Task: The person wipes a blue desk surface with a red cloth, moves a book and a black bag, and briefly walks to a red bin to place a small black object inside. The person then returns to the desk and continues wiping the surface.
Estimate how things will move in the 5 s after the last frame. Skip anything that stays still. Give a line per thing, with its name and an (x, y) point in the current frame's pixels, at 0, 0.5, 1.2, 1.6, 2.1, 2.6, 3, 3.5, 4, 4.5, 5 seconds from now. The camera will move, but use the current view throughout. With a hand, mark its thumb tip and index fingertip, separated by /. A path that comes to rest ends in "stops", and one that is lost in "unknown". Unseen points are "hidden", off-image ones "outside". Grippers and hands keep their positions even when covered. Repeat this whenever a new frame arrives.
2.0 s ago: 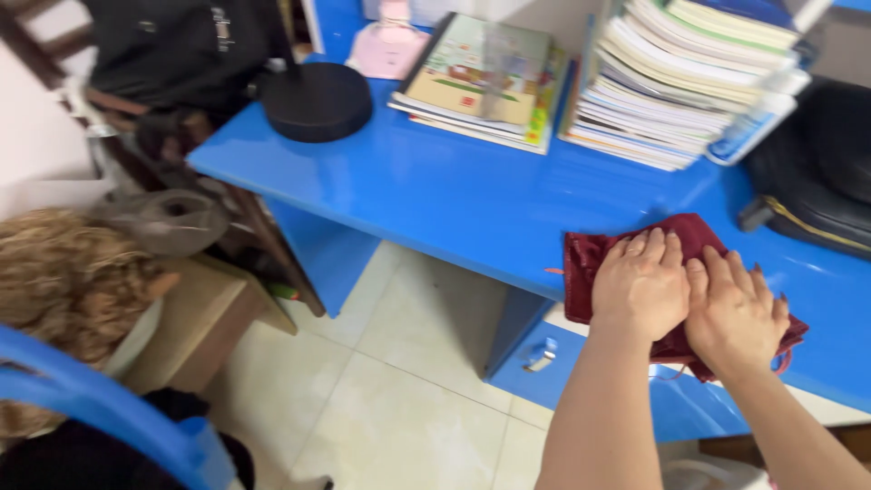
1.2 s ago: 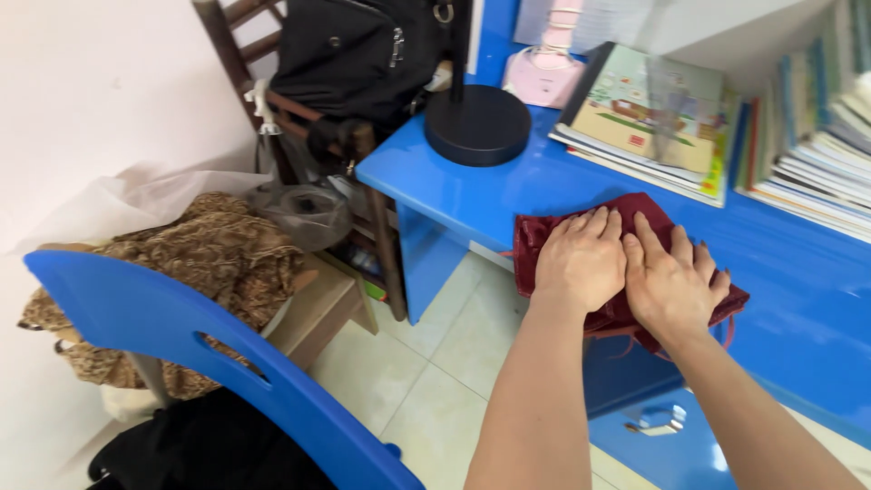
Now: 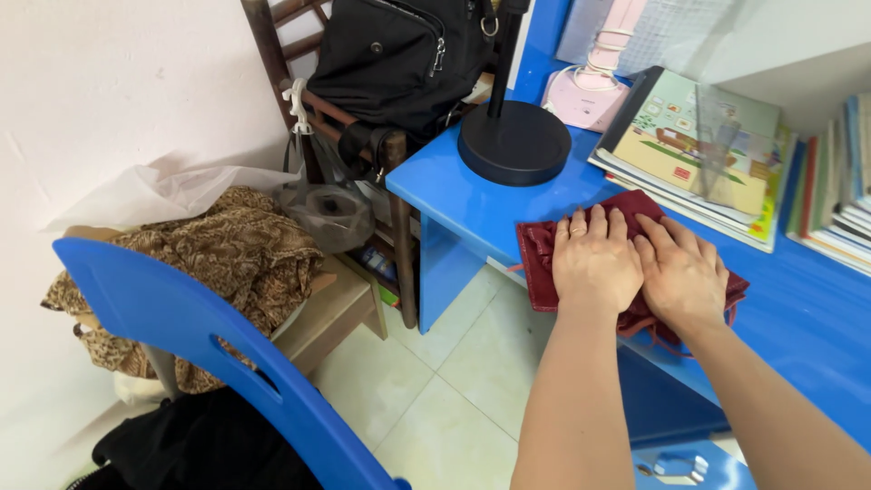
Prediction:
left hand: (631, 240)/(614, 211) (718, 303)/(697, 267) outside outside outside outside outside outside outside outside outside
right hand: (641, 239)/(641, 217) (736, 308)/(728, 279) outside outside outside outside outside outside outside outside outside

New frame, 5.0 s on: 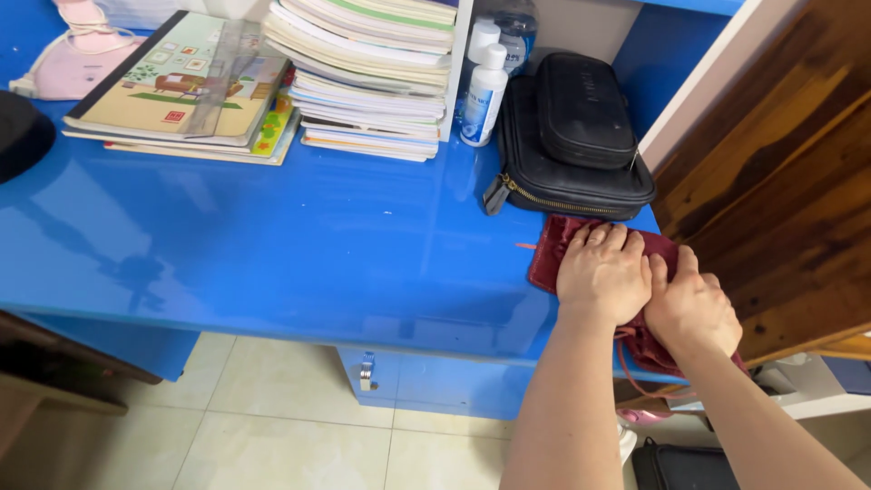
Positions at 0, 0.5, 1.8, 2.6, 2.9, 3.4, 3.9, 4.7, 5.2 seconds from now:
left hand: (646, 258)/(635, 242) (627, 277)/(612, 258) (321, 227)/(321, 205) (300, 190)/(300, 179) (313, 205)/(297, 184) (372, 236)/(355, 211) (444, 252)/(427, 222) (411, 238)/(402, 211) (317, 231)/(299, 204)
right hand: (657, 255)/(684, 250) (635, 273)/(662, 255) (332, 225)/(368, 198) (317, 191)/(341, 161) (328, 201)/(352, 175) (394, 236)/(409, 207) (465, 256)/(481, 225) (417, 238)/(448, 211) (336, 226)/(357, 198)

